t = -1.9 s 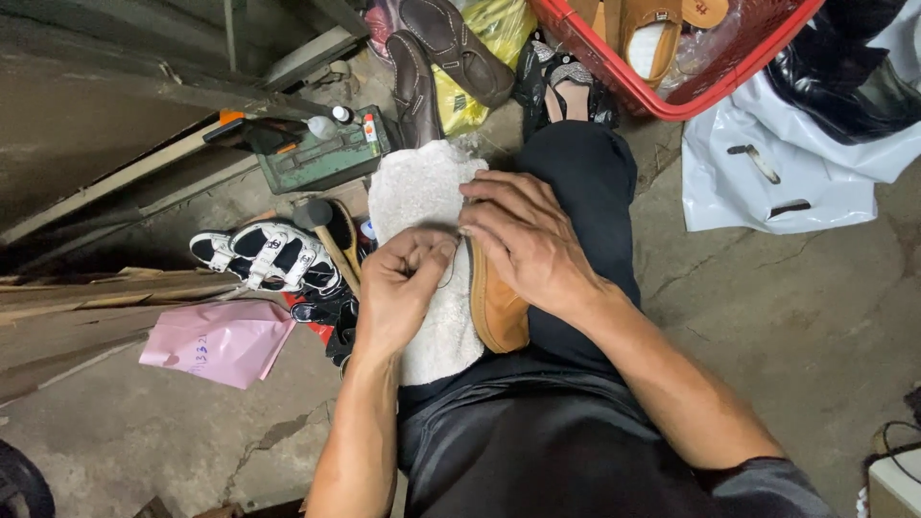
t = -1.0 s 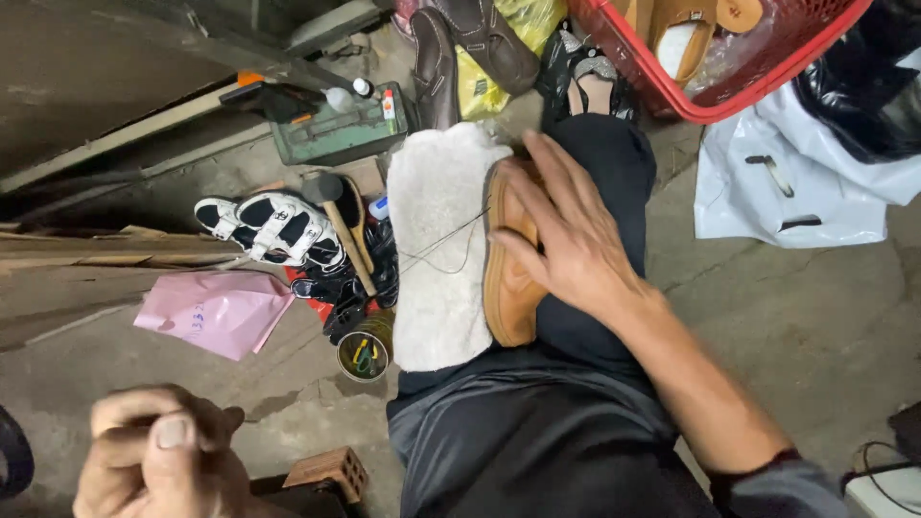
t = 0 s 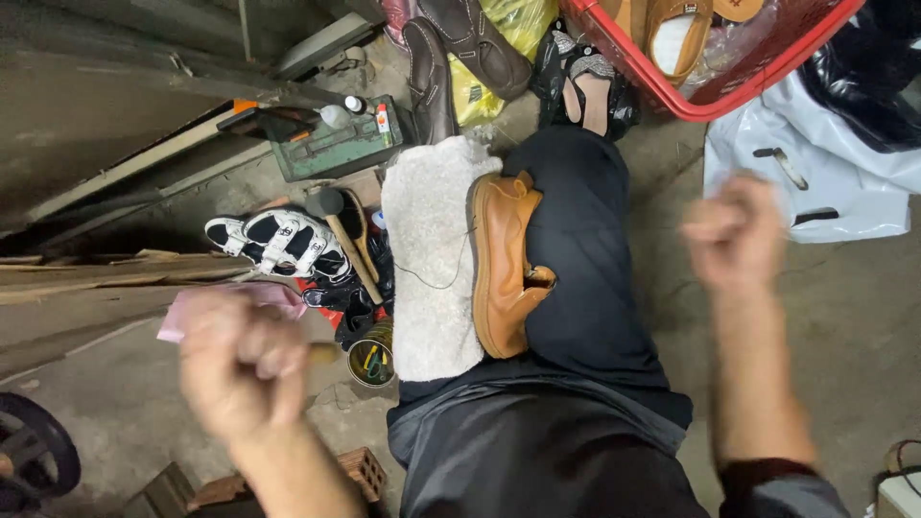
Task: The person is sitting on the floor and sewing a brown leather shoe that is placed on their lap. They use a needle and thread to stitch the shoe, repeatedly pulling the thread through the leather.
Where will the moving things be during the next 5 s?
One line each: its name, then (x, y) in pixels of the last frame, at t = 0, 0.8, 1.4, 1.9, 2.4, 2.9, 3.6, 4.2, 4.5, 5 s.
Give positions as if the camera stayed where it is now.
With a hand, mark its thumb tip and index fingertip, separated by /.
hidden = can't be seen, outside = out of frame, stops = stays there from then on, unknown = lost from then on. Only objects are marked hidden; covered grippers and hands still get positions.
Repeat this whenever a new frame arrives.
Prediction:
tan leather shoe: (505, 263) (499, 262) (499, 261) (506, 258) (506, 258) (506, 258) (506, 258) (509, 245) stops
wooden-handled stitching awl: (314, 353) (452, 314) (448, 327) (422, 290) (179, 429) (344, 299) hidden hidden hidden hidden
thin dark sewing thread: (443, 273) (464, 259) (448, 266) (459, 237) (432, 243) (426, 240) (393, 239) (403, 221) stops
left hand: (238, 314)/(233, 325) (473, 291)/(443, 323) (455, 296)/(435, 263) (451, 270)/(455, 266) (117, 400)/(124, 424) (372, 273)/(372, 258) (460, 263)/(472, 247) (469, 263)/(485, 247) stops
right hand: (726, 184)/(748, 218) (473, 271)/(478, 215) (518, 256)/(522, 217) (537, 249)/(540, 243) (717, 159)/(730, 189) (562, 245)/(575, 201) (582, 241)/(579, 256) (555, 252)/(541, 225) (559, 259)/(530, 244) (557, 261)/(522, 257)

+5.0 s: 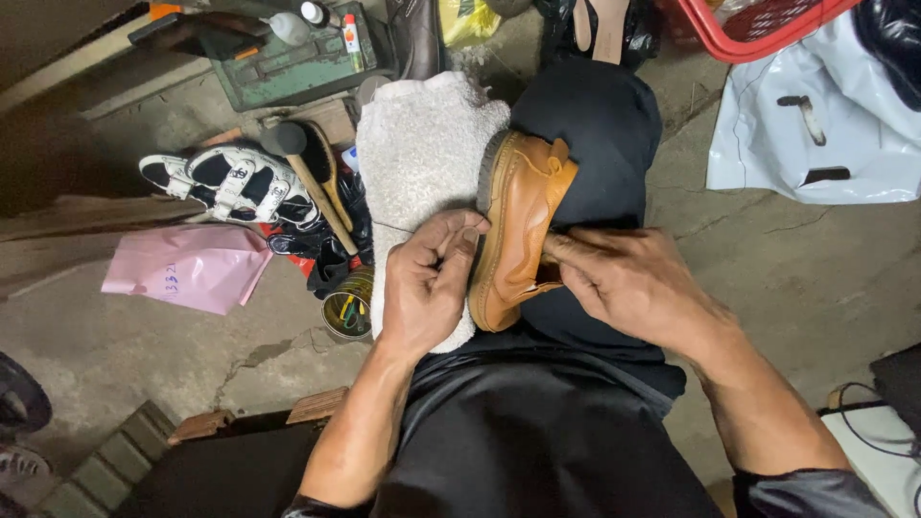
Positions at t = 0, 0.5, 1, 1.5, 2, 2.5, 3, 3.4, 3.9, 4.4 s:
tan leather shoe: (515, 229) (508, 234) (485, 248) (486, 245) (498, 230) (517, 231) (528, 253) (528, 253) (528, 253) (544, 278)
wooden-handled stitching awl: hidden hidden (401, 285) (420, 272) (446, 229) (438, 270) (425, 325) (425, 325) (425, 325) hidden
thin dark sewing thread: (397, 227) (385, 241) (413, 291) (419, 276) (419, 276) (564, 323) (818, 404) (490, 289) (692, 370) hidden
left hand: (465, 243)/(484, 233) (449, 241)/(474, 228) (403, 308)/(402, 264) (420, 293)/(436, 260) (419, 283)/(448, 228) (443, 250)/(476, 207) (642, 353)/(652, 203) (452, 227)/(464, 220) (641, 346)/(644, 322) (534, 274)/(520, 242)
right hand: (570, 249)/(528, 242) (579, 260)/(542, 235) (472, 250)/(500, 236) (482, 246)/(487, 235) (482, 245)/(510, 259) (492, 245)/(546, 260) outside/(703, 272) (695, 286)/(615, 262) (673, 330)/(650, 314) (598, 248)/(576, 237)

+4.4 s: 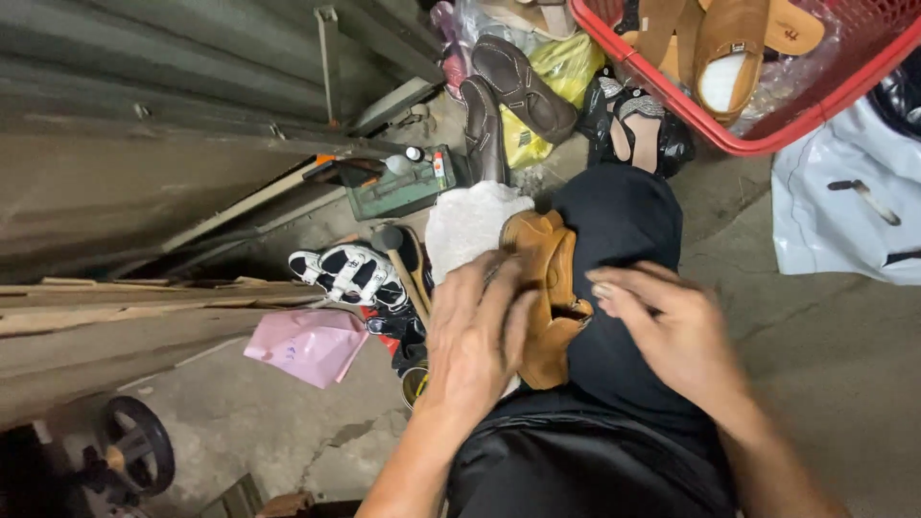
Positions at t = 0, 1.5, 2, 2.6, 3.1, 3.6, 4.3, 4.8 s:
tan leather shoe: (544, 295) (528, 307) (534, 302) (539, 296) (529, 302) (534, 301) (541, 299) (541, 299)
wooden-handled stitching awl: hidden hidden hidden hidden hidden (213, 477) (376, 401) (460, 324)
thin dark sewing thread: hidden hidden (462, 286) (494, 267) (494, 274) (467, 299) (471, 308) hidden
left hand: (537, 292)/(526, 270) (489, 280)/(486, 288) (420, 306)/(367, 316) (481, 300)/(452, 310) (482, 287)/(487, 289) (260, 427)/(259, 471) (430, 394)/(414, 386) (515, 322)/(501, 335)
right hand: (603, 286)/(585, 279) (562, 300)/(540, 278) (552, 288)/(543, 256) (671, 292)/(660, 257) (502, 304)/(498, 242) (505, 311)/(514, 229) (633, 327)/(627, 327) outside

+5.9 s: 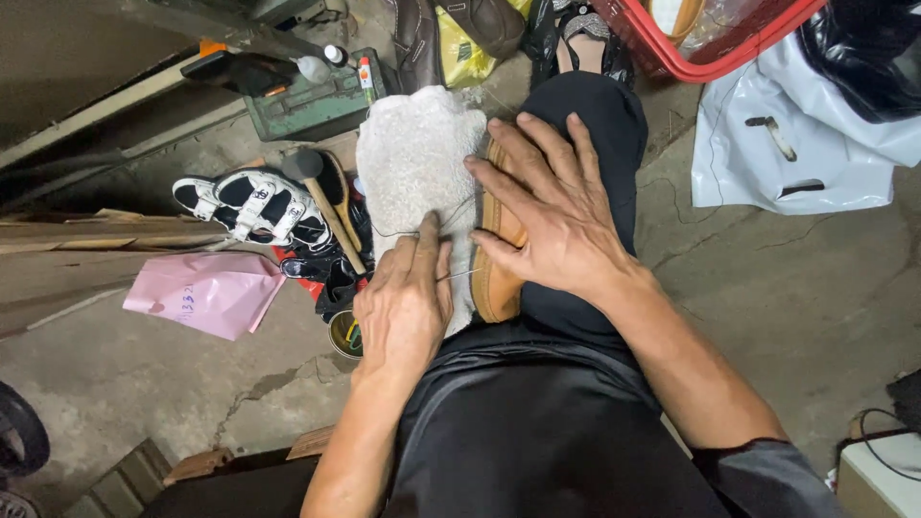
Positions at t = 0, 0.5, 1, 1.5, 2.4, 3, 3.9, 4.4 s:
tan leather shoe: (498, 233) (496, 217) (502, 216) (508, 212) (508, 212) (499, 207) (535, 223) (523, 224)
wooden-handled stitching awl: (446, 278) (274, 345) (118, 406) (212, 346) (411, 219) (413, 225) (440, 252) (449, 236)
thin dark sewing thread: (432, 230) (428, 217) (424, 205) (427, 217) (450, 171) (448, 182) (414, 208) (499, 208)
left hand: (448, 249)/(431, 214) (419, 265)/(420, 261) (13, 381)/(44, 408) (165, 330)/(176, 354) (444, 192)/(444, 187) (437, 195)/(434, 186) (480, 228)/(479, 232) (495, 209)/(499, 204)
right hand: (470, 228)/(468, 160) (491, 242)/(500, 172) (532, 205)/(534, 183) (624, 153)/(653, 193) (615, 176)/(605, 193) (496, 209)/(521, 213) (520, 229)/(550, 220) (514, 237)/(547, 225)

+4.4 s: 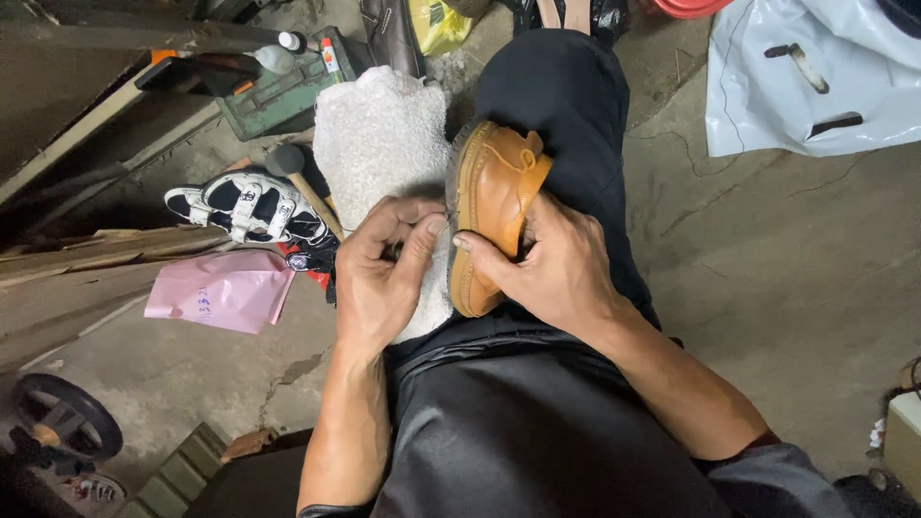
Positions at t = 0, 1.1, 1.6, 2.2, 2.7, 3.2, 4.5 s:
tan leather shoe: (494, 214) (469, 214) (459, 217) (478, 210) (468, 211) (467, 217) (461, 200)
wooden-handled stitching awl: (391, 250) (390, 254) (377, 253) (370, 257) hidden hidden hidden
thin dark sewing thread: (443, 213) hidden (411, 210) (414, 197) (412, 196) (418, 222) (352, 227)
left hand: (438, 215)/(445, 208) (424, 213)/(424, 217) (391, 228)/(394, 224) (385, 208)/(388, 213) (393, 218)/(395, 206) (394, 239)/(413, 231) (414, 221)/(433, 220)
right hand: (471, 239)/(507, 221) (447, 247)/(477, 253) (448, 246)/(478, 251) (474, 236)/(472, 212) (465, 235)/(456, 214) (486, 220)/(473, 228) (550, 246)/(518, 219)

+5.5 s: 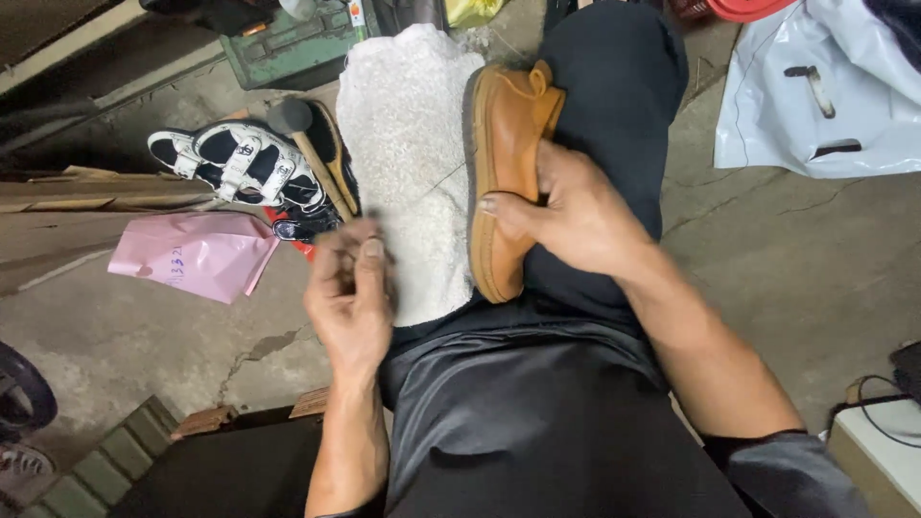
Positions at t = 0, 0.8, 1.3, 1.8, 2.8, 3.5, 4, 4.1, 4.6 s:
tan leather shoe: (508, 178) (504, 166) (499, 163) (507, 145) (534, 169) stops
wooden-handled stitching awl: (360, 259) (443, 194) (443, 188) (424, 198) (387, 218) stops
thin dark sewing thread: (424, 194) (416, 179) (416, 179) hidden hidden hidden (763, 273) (746, 277) (726, 301)
left hand: (373, 244)/(375, 219) (441, 222)/(458, 190) (418, 225)/(447, 192) (419, 205)/(467, 148) (603, 238)/(614, 230) (497, 143)/(493, 89) (688, 263)/(679, 251) (669, 244)/(657, 234) (676, 280)/(673, 279)
right hand: (495, 203)/(500, 188) (487, 188)/(490, 189) (479, 185)/(485, 187) (488, 172)/(508, 189) (904, 237)/(856, 238) (665, 246)/(646, 225) (786, 279)/(756, 275) (764, 298)/(741, 287) (754, 362)/(719, 360)

